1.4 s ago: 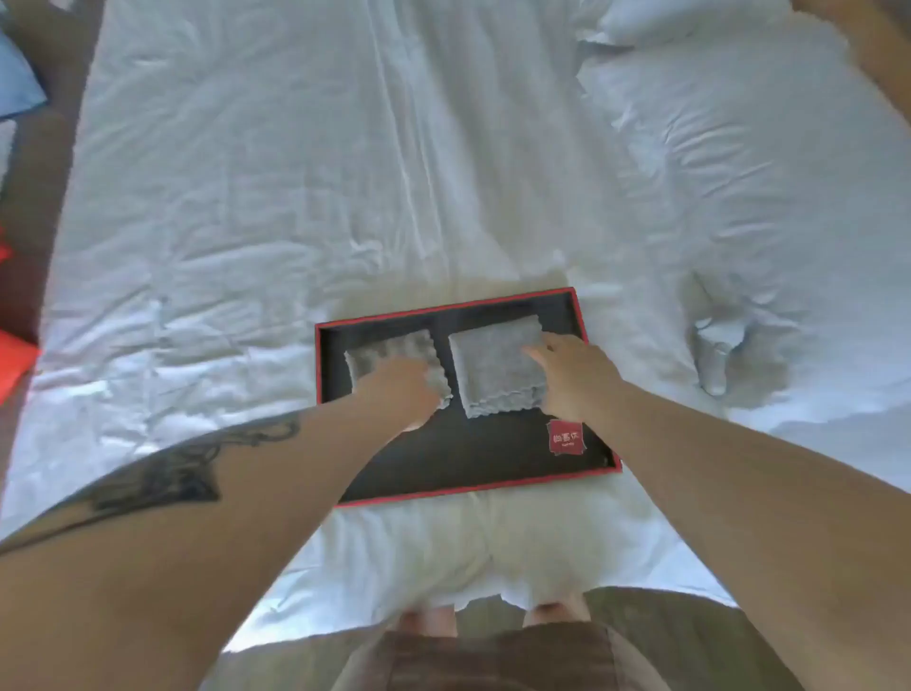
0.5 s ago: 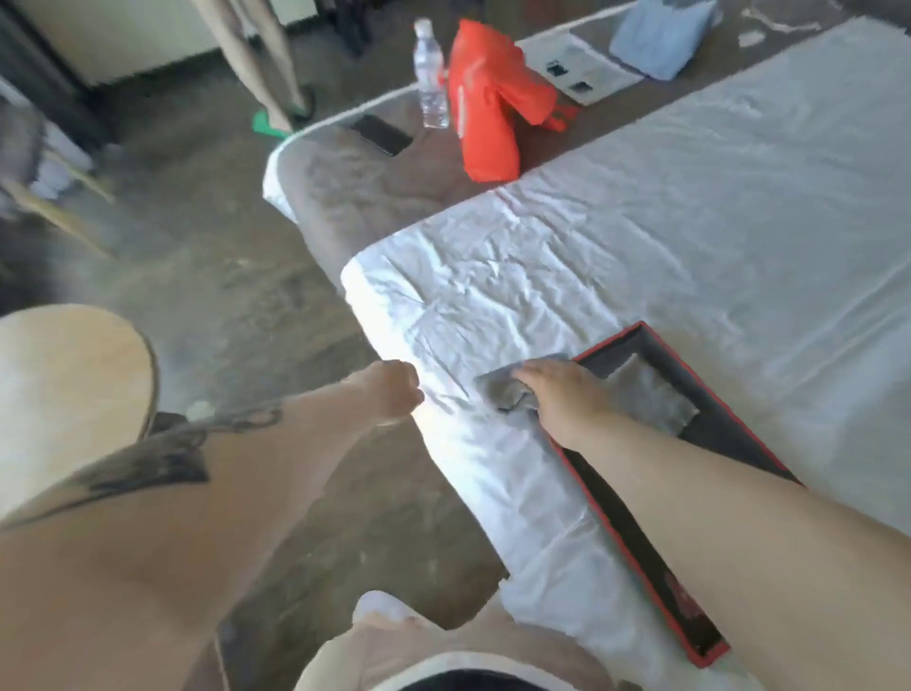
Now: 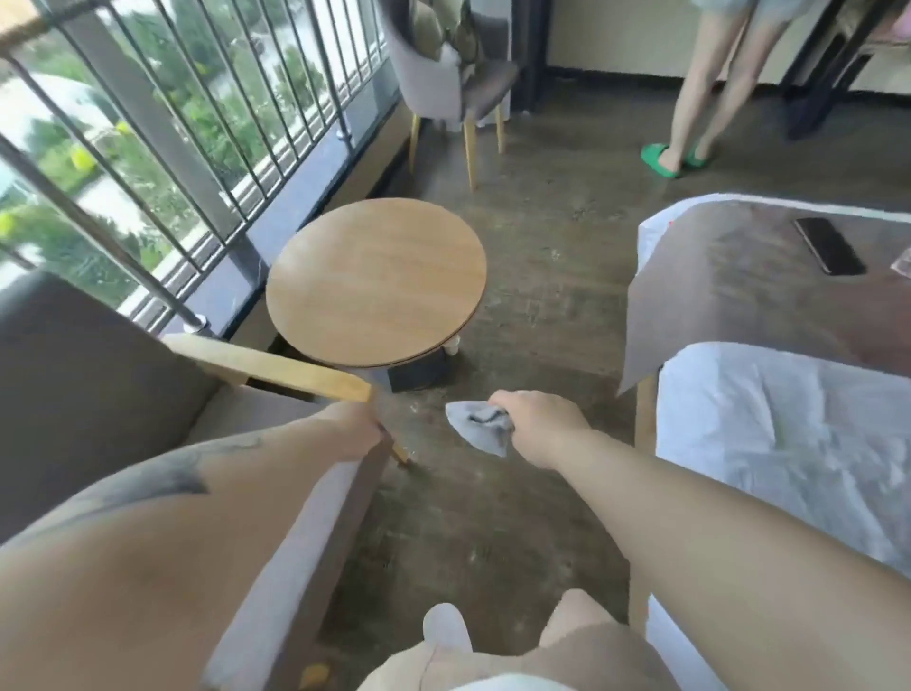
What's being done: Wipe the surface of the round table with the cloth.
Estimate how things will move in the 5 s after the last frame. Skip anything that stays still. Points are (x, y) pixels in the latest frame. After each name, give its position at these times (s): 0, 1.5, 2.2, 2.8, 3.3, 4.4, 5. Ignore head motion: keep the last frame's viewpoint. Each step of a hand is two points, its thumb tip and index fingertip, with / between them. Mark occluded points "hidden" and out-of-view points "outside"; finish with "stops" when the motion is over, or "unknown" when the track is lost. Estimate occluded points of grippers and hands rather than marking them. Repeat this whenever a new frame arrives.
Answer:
light grey scalloped cloth: (480, 425) (474, 147) (426, 164) (410, 211) (411, 207) (379, 210) (393, 216)
left hand: (375, 425)/(374, 430) (454, 198)/(446, 214) (449, 223)/(450, 239) (432, 216)/(418, 230) (432, 209)/(420, 224) (423, 229)/(416, 246) (439, 227)/(433, 243)
right hand: (525, 426)/(500, 417) (484, 135)/(475, 147) (426, 153)/(423, 168) (437, 200)/(427, 219) (432, 201)/(426, 217) (399, 216)/(378, 225) (411, 213)/(405, 225)

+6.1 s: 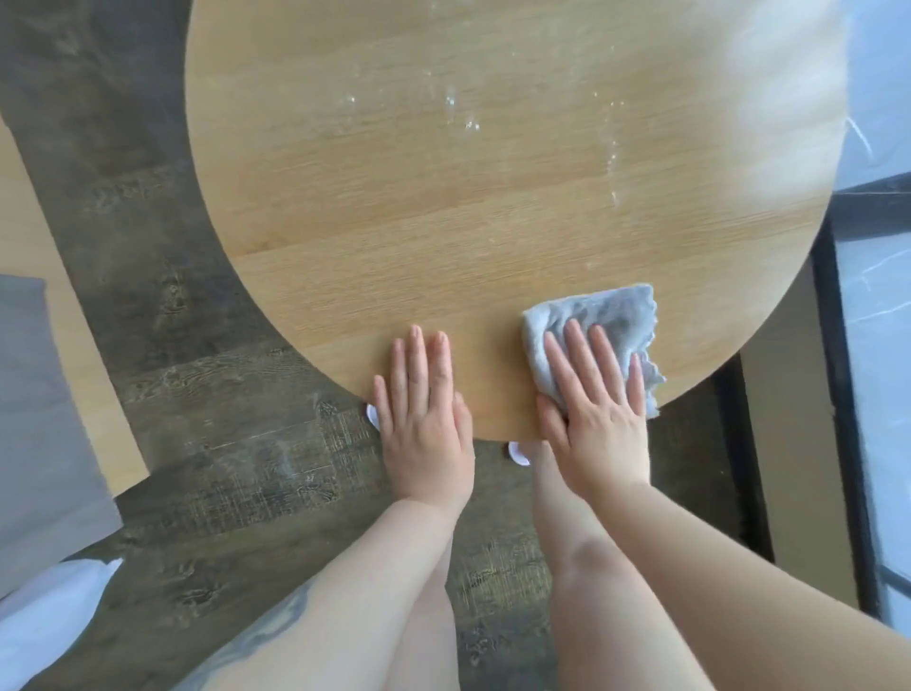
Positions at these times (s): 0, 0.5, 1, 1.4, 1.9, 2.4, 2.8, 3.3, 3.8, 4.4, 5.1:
light grey scalloped cloth: (595, 345) (600, 340) (724, 275) (771, 308) (522, 349) (503, 352) (437, 359) (344, 320) (487, 319) (653, 286) (680, 300)
left hand: (449, 393)/(433, 333) (532, 384)/(524, 329) (573, 355)/(521, 310) (553, 370)/(525, 314) (456, 392)/(438, 338) (298, 366)/(289, 312) (273, 324)/(254, 267) (257, 263)/(250, 200) (306, 268)/(247, 219) (404, 301)/(342, 274) (486, 327)/(420, 311)
right hand: (546, 392)/(552, 328) (562, 394)/(558, 333) (696, 340)/(684, 279) (708, 351)/(743, 291) (497, 415)/(471, 362) (443, 396)/(460, 330) (378, 393)/(397, 329) (328, 375)/(296, 321) (424, 367)/(435, 299) (585, 333)/(608, 258) (611, 348)/(623, 279)

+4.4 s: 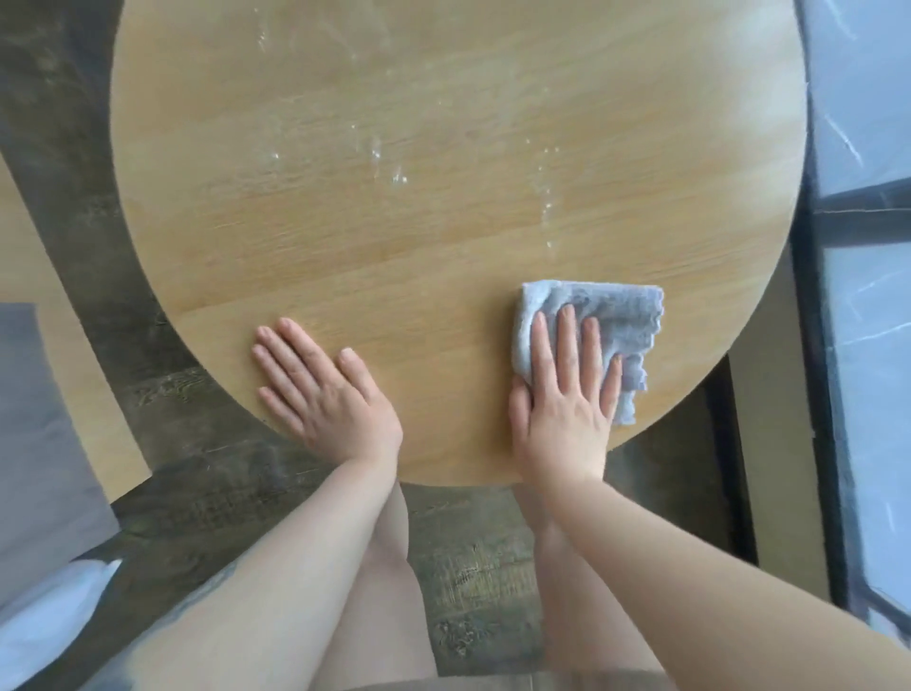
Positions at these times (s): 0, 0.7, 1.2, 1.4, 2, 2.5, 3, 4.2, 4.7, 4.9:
light grey scalloped cloth: (589, 339) (617, 353) (564, 327) (655, 293) (776, 207) (629, 282) (775, 110) (630, 255) (782, 102) (631, 194)
left hand: (339, 354)/(278, 329) (424, 377)/(359, 361) (468, 380)/(399, 370) (520, 381)/(448, 385) (539, 367)/(474, 386) (539, 363)/(473, 389) (548, 345)/(489, 362) (534, 341)/(474, 371) (534, 351)/(473, 370) (536, 350)/(472, 375)
right hand: (523, 382)/(543, 310) (549, 397)/(561, 329) (566, 392)/(528, 346) (606, 360)/(597, 295) (719, 280)/(711, 211) (668, 335)/(612, 327) (730, 205)/(706, 138) (681, 302)/(618, 303) (713, 195)/(716, 110) (671, 252)/(613, 232)

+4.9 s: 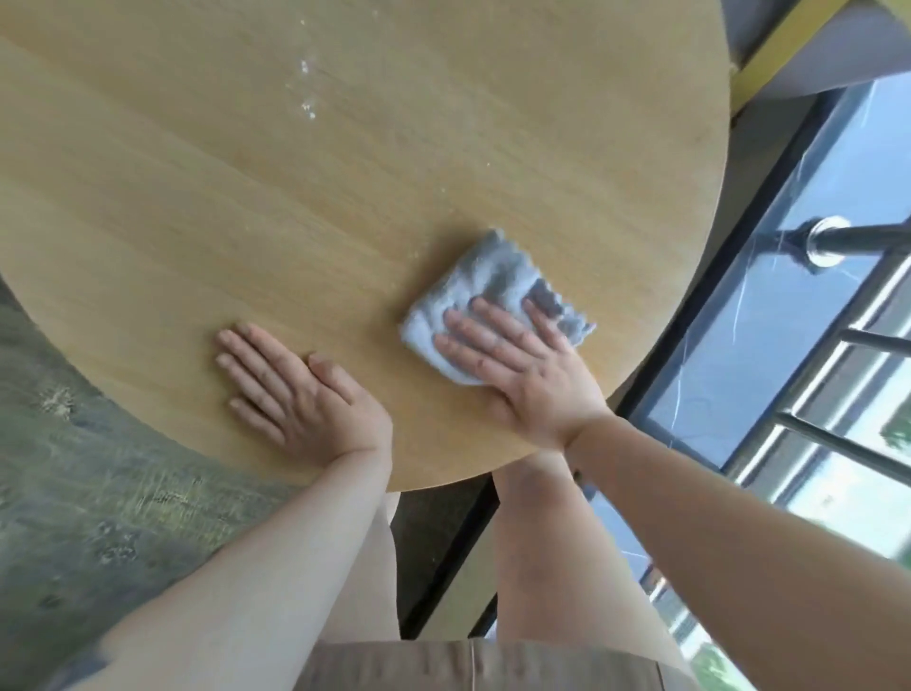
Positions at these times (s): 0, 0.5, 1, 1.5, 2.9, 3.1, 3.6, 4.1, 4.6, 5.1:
light grey scalloped cloth: (491, 306) (635, 297) (429, 316) (531, 363) (688, 177) (712, 28) (624, 280) (373, 304) (440, 289) (320, 290)
left hand: (316, 361)/(237, 336) (350, 354)/(287, 311) (336, 358)/(289, 307) (286, 358)/(240, 311) (380, 315)/(306, 304) (383, 315)/(308, 301) (378, 335)/(299, 304) (266, 366)/(234, 305) (187, 353)/(139, 309) (208, 353)/(134, 303)
right hand: (485, 375)/(451, 322) (547, 338)/(578, 269) (430, 392)/(385, 345) (454, 384)/(495, 328) (598, 214)/(631, 141) (641, 95)/(663, 6) (531, 319)/(563, 249) (386, 373)/(334, 331) (359, 323)/(392, 255) (347, 362)/(278, 321)

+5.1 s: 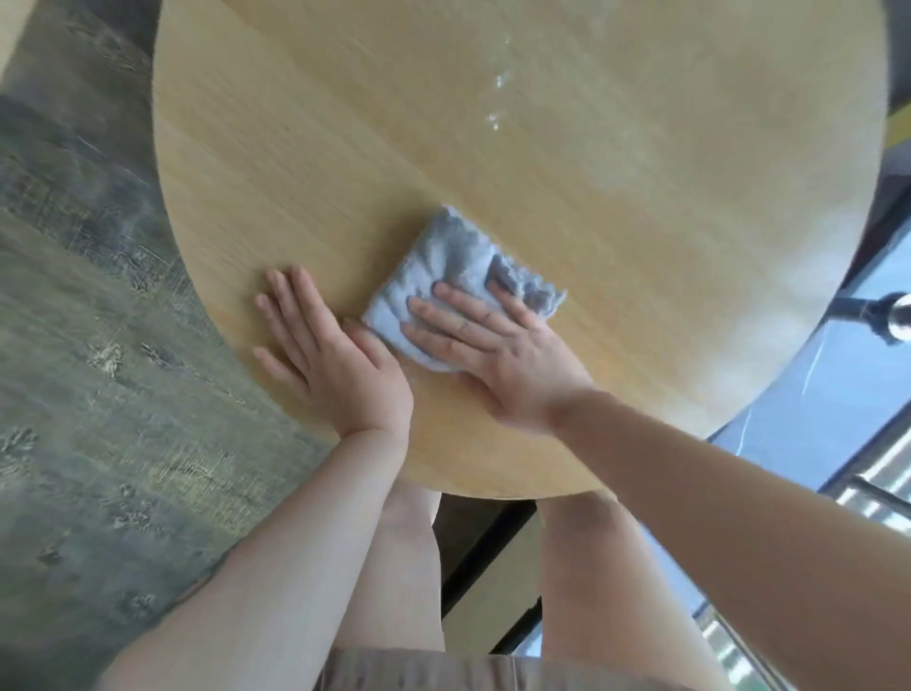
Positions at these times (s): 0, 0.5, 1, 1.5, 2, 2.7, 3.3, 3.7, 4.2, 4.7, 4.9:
light grey scalloped cloth: (458, 289) (837, 254) (725, 206) (842, 207) (637, 360) (498, 421) (569, 375) (462, 375) (288, 187) (374, 76) outside
left hand: (347, 333)/(287, 275) (497, 288)/(445, 234) (537, 275)/(482, 226) (586, 279)/(572, 211) (455, 369)/(450, 312) (345, 356)/(328, 288) (293, 293)/(302, 229) (260, 211)/(271, 146) (180, 129)/(200, 55) (211, 127)/(177, 53) (247, 188)/(189, 113)
right hand: (466, 362)/(418, 312) (729, 251)/(795, 203) (675, 283)/(669, 217) (760, 257)/(792, 190) (549, 394)/(583, 331) (424, 435)/(453, 380) (487, 375)/(527, 330) (380, 354)/(436, 315) (210, 235)/(224, 177) (296, 139)/(304, 66) (220, 84)/(168, 9)

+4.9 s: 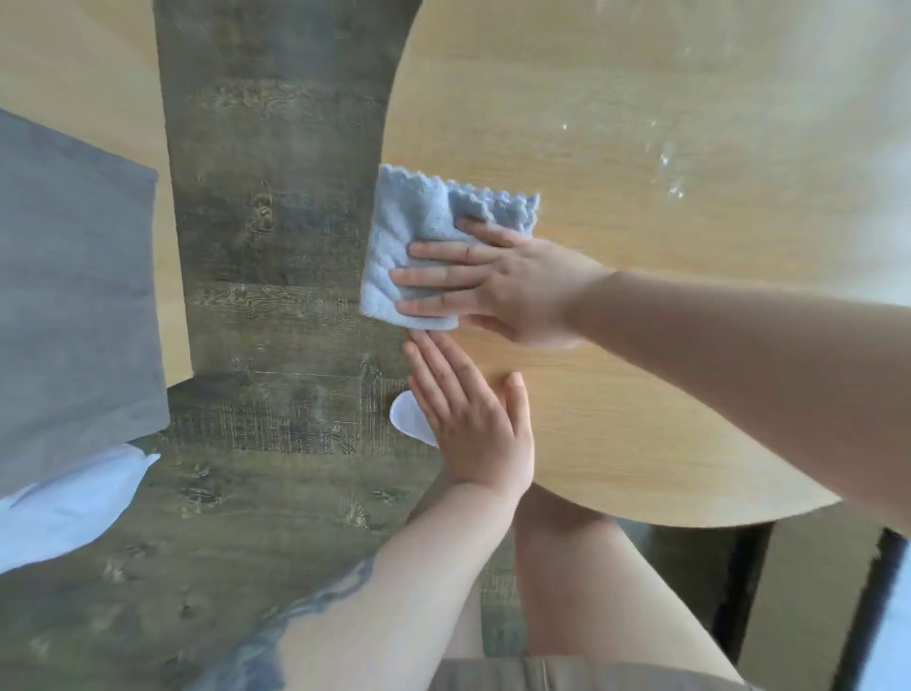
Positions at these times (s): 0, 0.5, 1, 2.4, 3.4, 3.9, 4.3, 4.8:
light grey scalloped cloth: (441, 239) (698, 300) (641, 191) outside outside outside outside (864, 14)
left hand: (504, 369)/(430, 341) (508, 328)/(489, 262) (493, 257)/(492, 176) (486, 102)/(486, 11) (516, 241)/(573, 205) (515, 193)/(563, 146) (547, 22)/outside outside
right hand: (461, 313)/(402, 287) (595, 344)/(620, 270) (551, 220)/(585, 148) outside (547, 35)/outside (516, 58)/(470, 2) (603, 84)/(602, 6) (751, 46)/outside

